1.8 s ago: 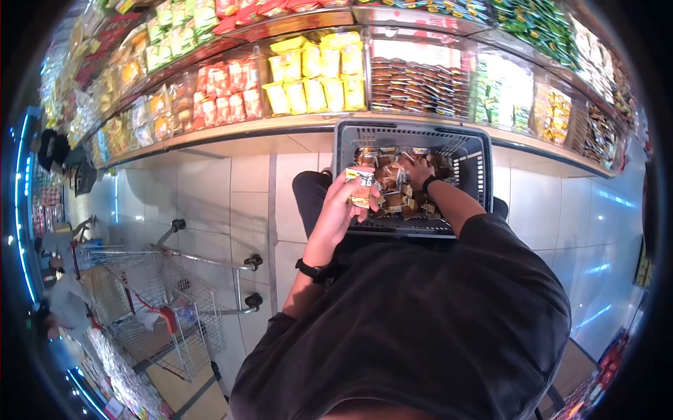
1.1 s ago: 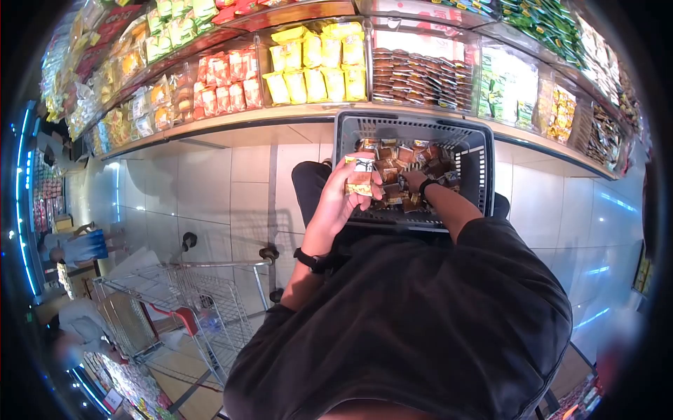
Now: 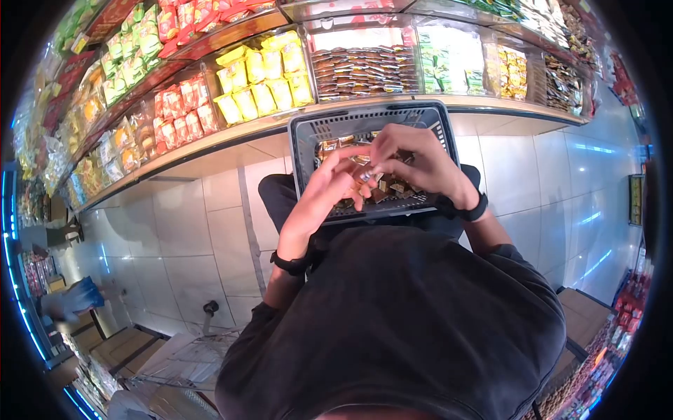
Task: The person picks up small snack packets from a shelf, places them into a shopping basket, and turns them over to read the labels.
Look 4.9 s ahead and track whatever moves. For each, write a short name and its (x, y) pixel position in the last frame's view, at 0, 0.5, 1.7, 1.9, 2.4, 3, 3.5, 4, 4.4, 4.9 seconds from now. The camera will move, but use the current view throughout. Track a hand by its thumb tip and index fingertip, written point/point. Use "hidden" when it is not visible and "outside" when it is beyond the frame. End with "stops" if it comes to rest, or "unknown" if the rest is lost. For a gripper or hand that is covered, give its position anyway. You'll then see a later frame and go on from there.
brown snack packet: (352, 170) (338, 173) hidden hidden hidden hidden hidden hidden hidden hidden
brown snack packet: (370, 168) (373, 176) (359, 38) (355, 35) (353, 50) hidden hidden hidden hidden hidden
left hand: (356, 175)/(360, 145) (367, 198)/(355, 154) (309, 150)/(322, 146) (301, 152)/(312, 149) (302, 152)/(311, 150) (308, 155)/(316, 151) (309, 157)/(317, 155) (310, 161)/(318, 158) (309, 163)/(316, 159) (341, 149)/(352, 149)
right hand: (380, 169)/(379, 162) (390, 158)/(392, 151) (367, 39)/(362, 31) (360, 36)/(354, 31) (354, 46)/(347, 44) (375, 172)/(371, 149) (375, 197)/(364, 177) (377, 202)/(376, 197) (375, 184)/(376, 177) (389, 160)/(382, 146)

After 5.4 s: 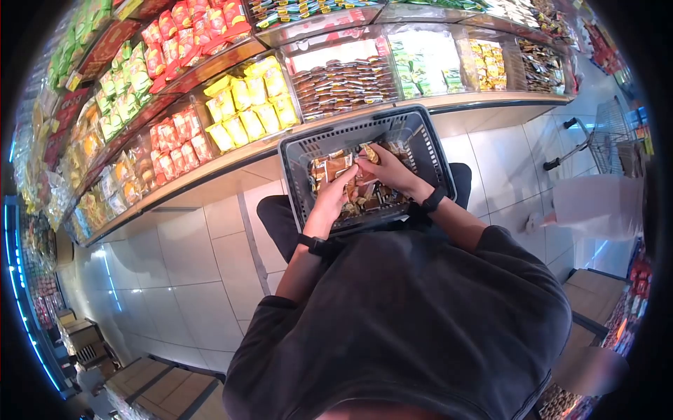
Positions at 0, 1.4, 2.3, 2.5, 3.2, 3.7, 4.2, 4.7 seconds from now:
brown snack packet: (368, 154) (370, 164) (345, 166) (348, 171) (336, 168) (350, 183) (357, 214) (358, 113)
brown snack packet: (339, 170) (341, 190) (311, 196) (315, 208) (304, 186) (300, 183) (313, 179) (294, 185)
left hand: (355, 168)/(357, 165) (338, 171)/(350, 170) (346, 192)/(330, 180) (355, 204)/(336, 189) (313, 176)/(318, 172) (332, 176)/(316, 174) (338, 181)/(333, 173) (319, 180)/(311, 179)
right hand: (360, 163)/(359, 156) (371, 156)/(363, 154) (358, 151)/(356, 155) (351, 148)/(351, 155) (371, 159)/(361, 162) (341, 166)/(335, 158) (351, 201)/(350, 199) (363, 121)/(370, 120)

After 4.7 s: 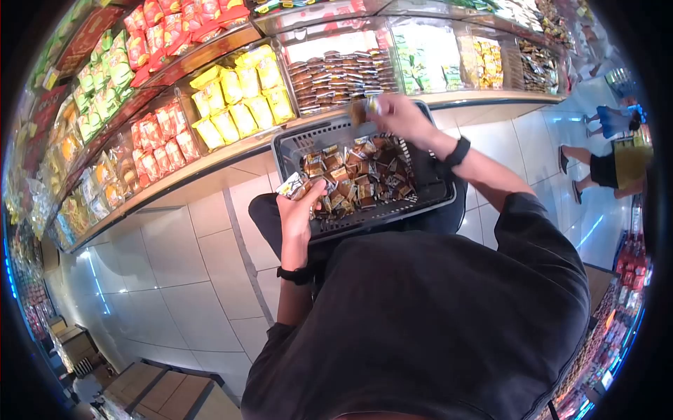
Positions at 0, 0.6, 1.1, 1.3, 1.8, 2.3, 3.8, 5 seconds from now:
brown snack packet: (363, 110) (349, 51) hidden hidden hidden hidden hidden hidden
brown snack packet: (296, 188) (302, 189) (299, 180) (300, 170) (303, 165) (315, 176) (318, 207) (307, 177)
brown snack packet: hidden hidden hidden hidden (353, 180) (361, 166) (371, 191) (361, 54)
left hand: (323, 182)/(312, 181) (324, 183)/(316, 184) (318, 174)/(319, 173) (312, 159)/(322, 162) (323, 153)/(326, 154) (348, 173)/(337, 168) (358, 208)/(342, 201) (317, 171)/(323, 173)
right hand: (368, 118)/(375, 118) (353, 51)/(348, 51) (347, 49)/(339, 40) (338, 144)/(343, 137) (359, 179)/(343, 171) (370, 177)/(363, 171) (383, 179)/(377, 167) (362, 52)/(360, 50)

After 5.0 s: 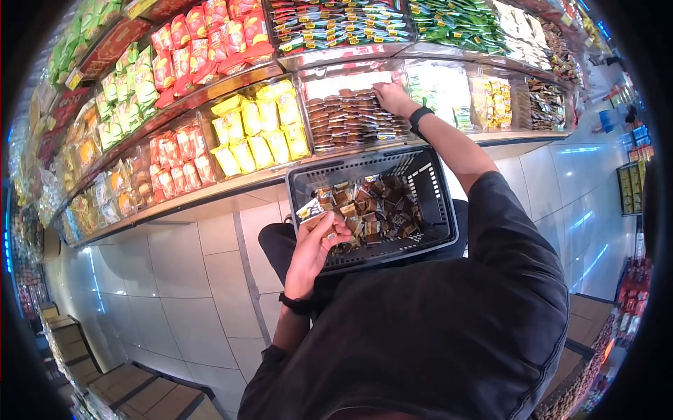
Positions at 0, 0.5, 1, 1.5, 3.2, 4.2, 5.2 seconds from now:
brown snack packet: (319, 217) (349, 235) (337, 237) (330, 243) hidden (307, 235) (316, 252)
brown snack packet: hidden (353, 218) (372, 222) (376, 235) (323, 225) (388, 85) hidden
left hand: (328, 213)/(334, 215) (369, 231)/(374, 232) (366, 236)/(358, 231) (354, 239)/(354, 237) (323, 246)/(322, 228) (306, 220)/(316, 226) (307, 234)/(334, 240)
right hand: (378, 93)/(376, 91) (362, 217)/(361, 218) (382, 215)/(378, 216) (398, 241)/(393, 236) (338, 227)/(328, 216) (393, 87)/(387, 84) (383, 228)/(369, 202)

